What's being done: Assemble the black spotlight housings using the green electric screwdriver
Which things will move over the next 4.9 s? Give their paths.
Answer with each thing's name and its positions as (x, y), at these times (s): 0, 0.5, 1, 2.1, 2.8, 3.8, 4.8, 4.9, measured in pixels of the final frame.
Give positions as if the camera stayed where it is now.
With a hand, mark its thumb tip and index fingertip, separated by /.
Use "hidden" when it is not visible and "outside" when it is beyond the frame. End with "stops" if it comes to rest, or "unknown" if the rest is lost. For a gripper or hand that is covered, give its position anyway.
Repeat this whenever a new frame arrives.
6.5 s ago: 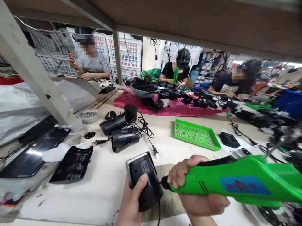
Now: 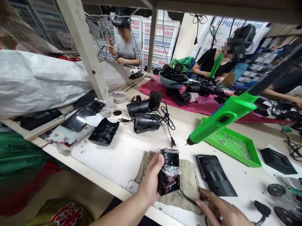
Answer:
black spotlight housing with power cord: (169, 173) (169, 168) (167, 165) (168, 168) (169, 168) stops
clear light module with black disc and wires: (170, 169) (169, 165) (168, 161) (168, 166) (169, 166) (170, 166) (173, 166) (172, 163)
left hand: (161, 153)/(167, 148) (162, 160)/(159, 147) (160, 174)/(157, 152) (162, 171)/(158, 150) (167, 179)/(160, 151) (170, 174)/(161, 147) (165, 178)/(162, 151) (165, 179)/(162, 151)

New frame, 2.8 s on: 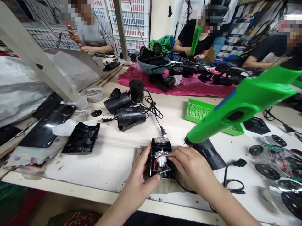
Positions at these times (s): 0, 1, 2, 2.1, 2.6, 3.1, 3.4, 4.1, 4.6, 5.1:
left hand: (160, 172)/(150, 144) (163, 166)/(151, 140) (159, 171)/(152, 144) (159, 171)/(152, 144) (159, 173)/(152, 145) (160, 172)/(154, 144) (158, 172)/(156, 145) (157, 169)/(154, 145) (157, 169)/(153, 144) (159, 169)/(154, 144)
right hand: (171, 157)/(170, 160) (179, 179)/(173, 164) (168, 170)/(160, 161) (165, 167)/(158, 163) (170, 167)/(161, 160) (168, 174)/(166, 169) (166, 165)/(165, 166) (174, 160)/(172, 163) (174, 158)/(173, 164) (175, 159)/(176, 166)

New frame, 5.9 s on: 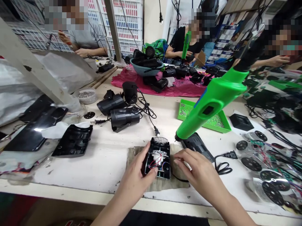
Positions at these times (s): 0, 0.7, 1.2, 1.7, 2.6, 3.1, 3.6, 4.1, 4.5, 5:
left hand: (153, 167)/(150, 143) (153, 171)/(149, 149) (153, 173)/(162, 168) (150, 169)/(153, 159) (150, 175)/(158, 172) (147, 177)/(161, 171) (154, 178)/(163, 170) (151, 176)/(162, 170) (149, 175)/(161, 170) (152, 174)/(163, 170)
right hand: (176, 160)/(174, 160) (177, 166)/(175, 160) (186, 178)/(178, 172) (174, 166)/(169, 166) (161, 159)/(163, 163) (170, 153)/(169, 156) (158, 144)/(159, 148) (168, 155)/(167, 154) (169, 154)/(169, 159) (170, 155)/(169, 158)

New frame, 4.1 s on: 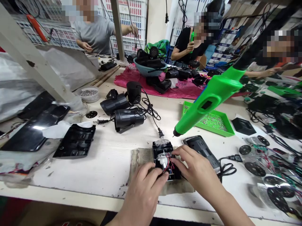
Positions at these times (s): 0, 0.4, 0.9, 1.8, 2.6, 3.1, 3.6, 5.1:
clear light module with black disc and wires: (164, 158) (166, 159) (166, 159) (168, 157) (168, 157) (167, 158) (166, 158) (181, 162)
left hand: (158, 180)/(168, 174) (155, 179)/(168, 174) (159, 178)/(170, 174) (168, 178)/(175, 173) (171, 179)/(177, 176) (166, 178)/(172, 175) (163, 178)/(169, 177) (165, 177)/(171, 176)
right hand: (174, 158)/(173, 157) (176, 158)/(175, 163) (176, 158)/(175, 161) (193, 172)/(187, 170) (184, 178)/(179, 176) (183, 183)/(177, 174) (177, 159)/(179, 163) (195, 168)/(191, 169)

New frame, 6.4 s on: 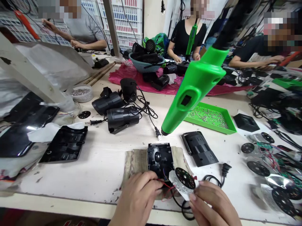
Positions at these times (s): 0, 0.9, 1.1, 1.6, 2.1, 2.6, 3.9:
clear light module with black disc and wires: (183, 181) (161, 158) (162, 158) (159, 158) (160, 157) (160, 158) (164, 160)
left hand: (152, 187)/(162, 186) (155, 181)/(163, 179) (155, 181)/(165, 179) (153, 182)/(163, 176) (150, 180)/(163, 176) (153, 181)/(163, 175) (158, 190)/(167, 187)
right hand: (197, 199)/(190, 202) (171, 161)/(170, 162) (169, 159)/(171, 161) (172, 158)/(171, 162) (169, 158)/(170, 163) (182, 159)/(182, 154) (195, 183)/(181, 177)

